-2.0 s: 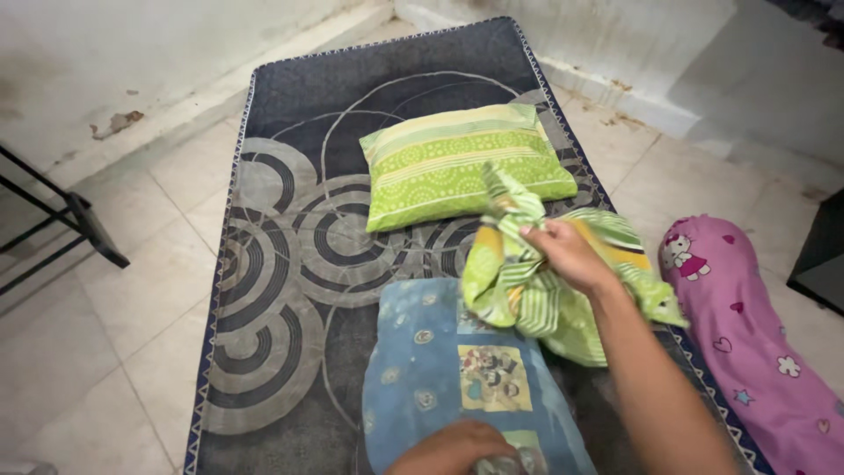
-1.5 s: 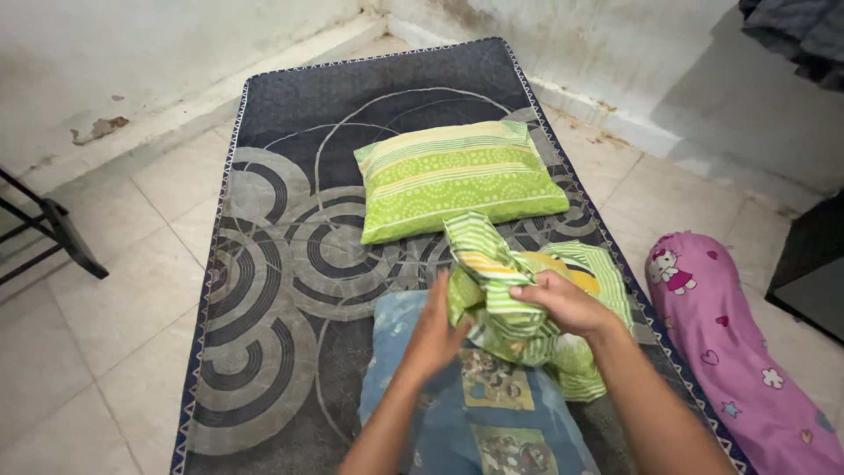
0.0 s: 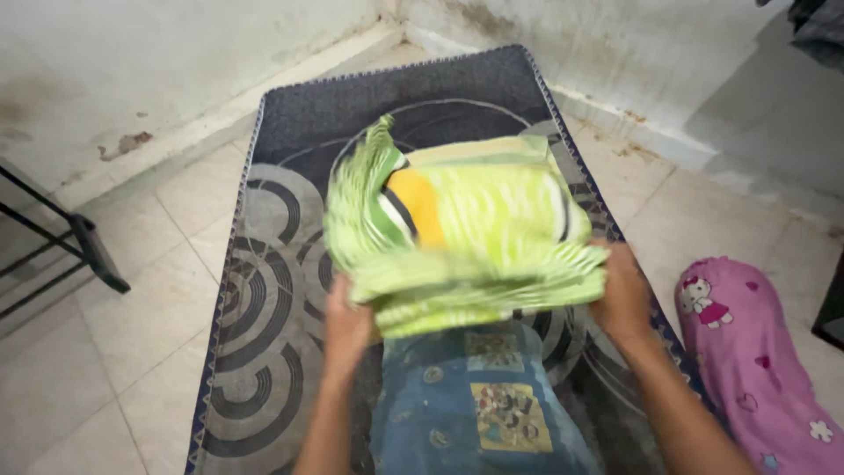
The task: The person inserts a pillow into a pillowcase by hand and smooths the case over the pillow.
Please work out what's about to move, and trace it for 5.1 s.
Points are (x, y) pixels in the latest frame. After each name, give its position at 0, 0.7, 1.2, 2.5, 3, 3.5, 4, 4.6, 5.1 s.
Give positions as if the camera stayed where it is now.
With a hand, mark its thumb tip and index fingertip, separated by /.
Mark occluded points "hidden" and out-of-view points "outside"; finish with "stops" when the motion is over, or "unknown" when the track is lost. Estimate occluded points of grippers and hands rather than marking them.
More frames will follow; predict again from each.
green and yellow striped pillowcase: (462, 244) (446, 320) (418, 321) (443, 319) (488, 363) (431, 378) (426, 340) (434, 343) (402, 349)
left hand: (372, 293)/(364, 270) (521, 401)/(518, 381) (414, 351)/(414, 325) (401, 318)/(386, 301) (518, 430)/(539, 414) (318, 332)/(317, 353) (439, 410)/(439, 379) (427, 407)/(424, 396) (310, 376)/(319, 364)
right hand: (581, 278)/(588, 255) (484, 356)/(481, 348) (462, 312)/(451, 297) (432, 327)/(426, 312) (430, 333)/(427, 313) (466, 382)/(446, 364) (457, 311)/(441, 305) (463, 284)/(446, 278) (477, 335)/(472, 320)

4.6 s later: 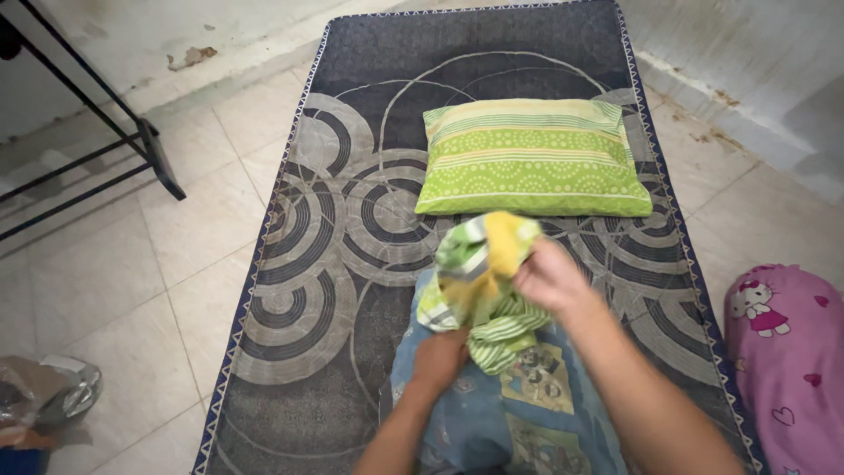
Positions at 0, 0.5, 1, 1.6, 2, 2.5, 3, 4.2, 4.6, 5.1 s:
green and yellow striped pillowcase: (484, 284) (452, 284) (464, 258) (488, 209) (494, 217) (499, 244) (498, 254) (473, 289) (506, 304) (495, 303)
left hand: (466, 343)/(464, 333) (364, 292)/(373, 284) (462, 272)/(453, 261) (351, 224)/(354, 193) (352, 196)/(359, 185) (395, 306)/(401, 293) (470, 314)/(470, 299) (432, 274)/(460, 267) (461, 282)/(495, 277) (411, 276)/(447, 265)
right hand: (525, 230)/(508, 222) (528, 284)/(524, 270) (476, 312)/(485, 282) (608, 214)/(601, 187) (615, 199)/(624, 181) (568, 313)/(563, 300) (523, 306)/(519, 287) (538, 289)/(530, 267) (514, 298)/(513, 260) (528, 326)/(524, 314)

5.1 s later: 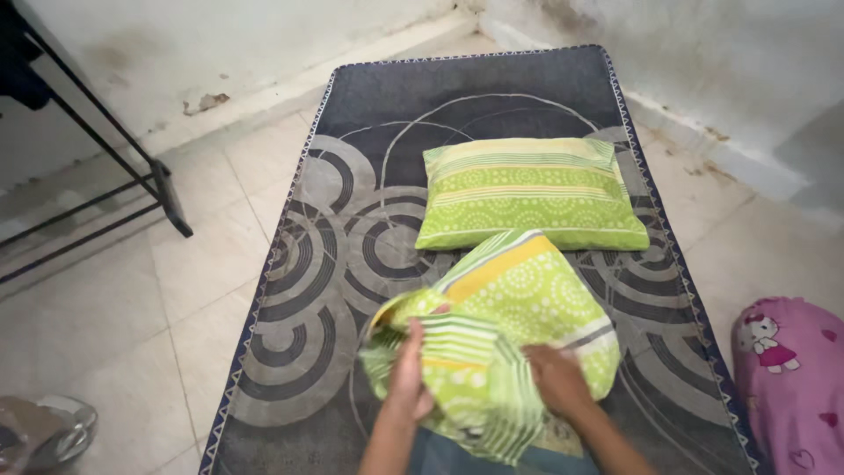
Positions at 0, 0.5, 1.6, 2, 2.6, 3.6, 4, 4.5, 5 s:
green and yellow striped pillowcase: (494, 336) (486, 321) (481, 339) (469, 339) (481, 343) (510, 327) (492, 351) (475, 304) (461, 347)
left hand: (409, 312)/(445, 300) (412, 323)/(441, 328) (442, 354)/(457, 356) (437, 358)/(451, 361) (416, 339)/(442, 327) (478, 399)/(474, 348) (442, 368)/(444, 348) (386, 253)/(378, 242) (387, 325)/(424, 317)
right hand: (530, 358)/(525, 345) (499, 348)/(494, 329) (515, 338)/(522, 317) (478, 344)/(472, 318) (481, 390)/(471, 365) (580, 336)/(602, 285) (588, 349)/(572, 303) (562, 391)/(539, 361) outside

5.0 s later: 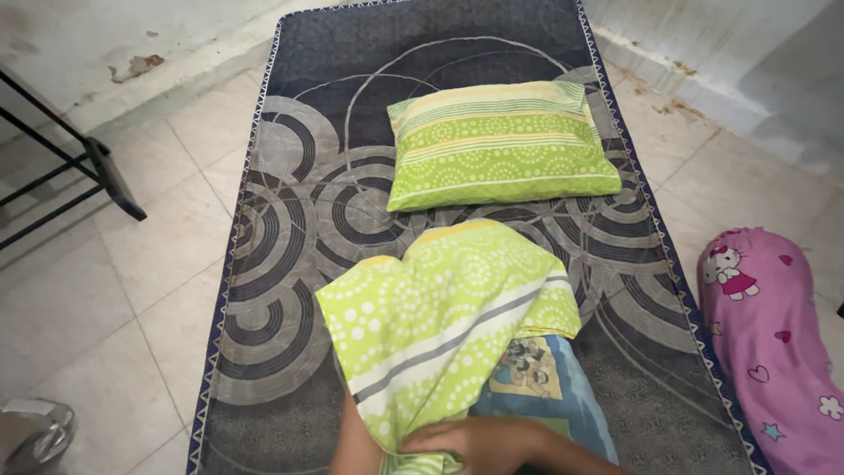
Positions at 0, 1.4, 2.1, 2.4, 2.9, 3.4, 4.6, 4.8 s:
green and yellow striped pillowcase: (442, 317) (466, 330) (467, 347) (480, 340) (461, 352) (479, 294) (464, 329) (472, 329)
left hand: (366, 300)/(403, 290) (415, 372)/(414, 357) (410, 393)/(414, 375) (395, 420)/(414, 394) (377, 435)/(382, 399) (466, 303)/(452, 264) (485, 312)/(481, 297) (487, 310)/(484, 296)
right hand: (450, 474)/(404, 447) (504, 311)/(498, 296) (483, 298)/(479, 289) (473, 309)/(467, 281) (528, 300)/(521, 280) (447, 383)/(453, 329) (456, 411)/(433, 403) (459, 409)/(436, 400)

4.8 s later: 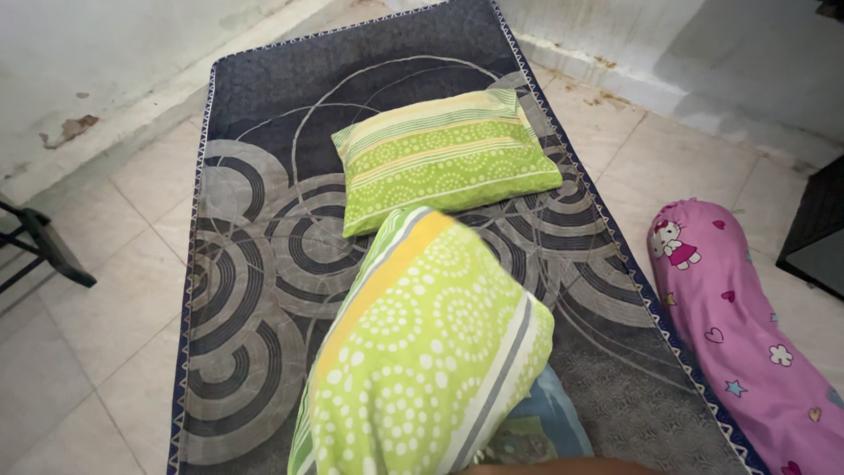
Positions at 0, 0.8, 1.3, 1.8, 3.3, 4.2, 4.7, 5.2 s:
green and yellow striped pillowcase: (422, 343) (419, 346) (433, 328) (412, 316) (467, 307) (426, 212) (441, 212) (451, 285)
left hand: (440, 321)/(436, 307) (450, 316)/(448, 307) (320, 322)/(338, 309) (308, 278)/(306, 269) (456, 309)/(449, 283) (265, 239)/(269, 228) (318, 286)/(326, 282) (349, 319)/(359, 316)
right hand: (410, 430)/(387, 424) (445, 336)/(431, 323) (525, 284)/(521, 278) (451, 307)/(452, 291) (528, 306)/(489, 285) (553, 200)/(552, 181) (560, 210)/(554, 190) (562, 312)/(555, 308)

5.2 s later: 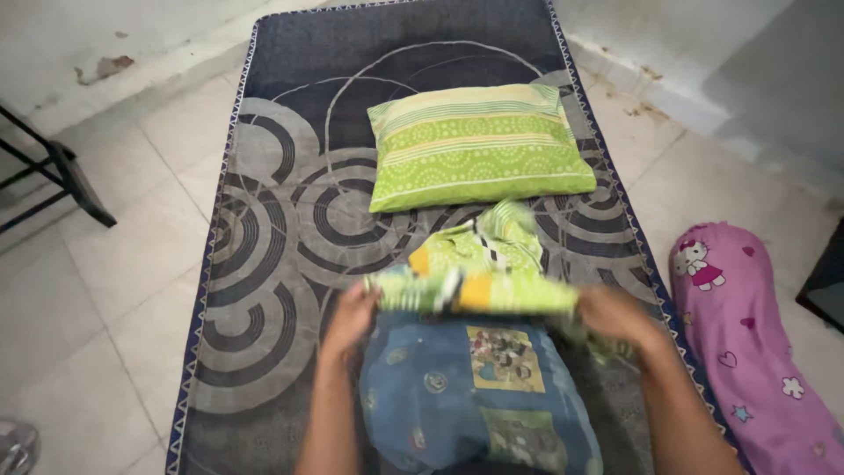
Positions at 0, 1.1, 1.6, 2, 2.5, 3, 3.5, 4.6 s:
green and yellow striped pillowcase: (481, 274) (400, 248) (378, 238) (387, 226) (385, 230) (386, 220) (359, 86) (402, 218)
blue cartoon-print pillow: (472, 385) (472, 385) (473, 364) (472, 367) (465, 358) stops
left hand: (377, 295)/(386, 294) (263, 308)/(276, 289) (421, 292)/(414, 276) (439, 252)/(440, 248) (427, 271)/(432, 261) (375, 273)/(375, 264) (258, 36)/(251, 34) (331, 331)/(339, 324)
right hand: (589, 315)/(582, 310) (486, 210)/(475, 187) (524, 308)/(518, 288) (518, 309)/(515, 289) (524, 261)/(535, 239) (499, 245)/(501, 233) (457, 33)/(451, 19) (529, 281)/(526, 268)

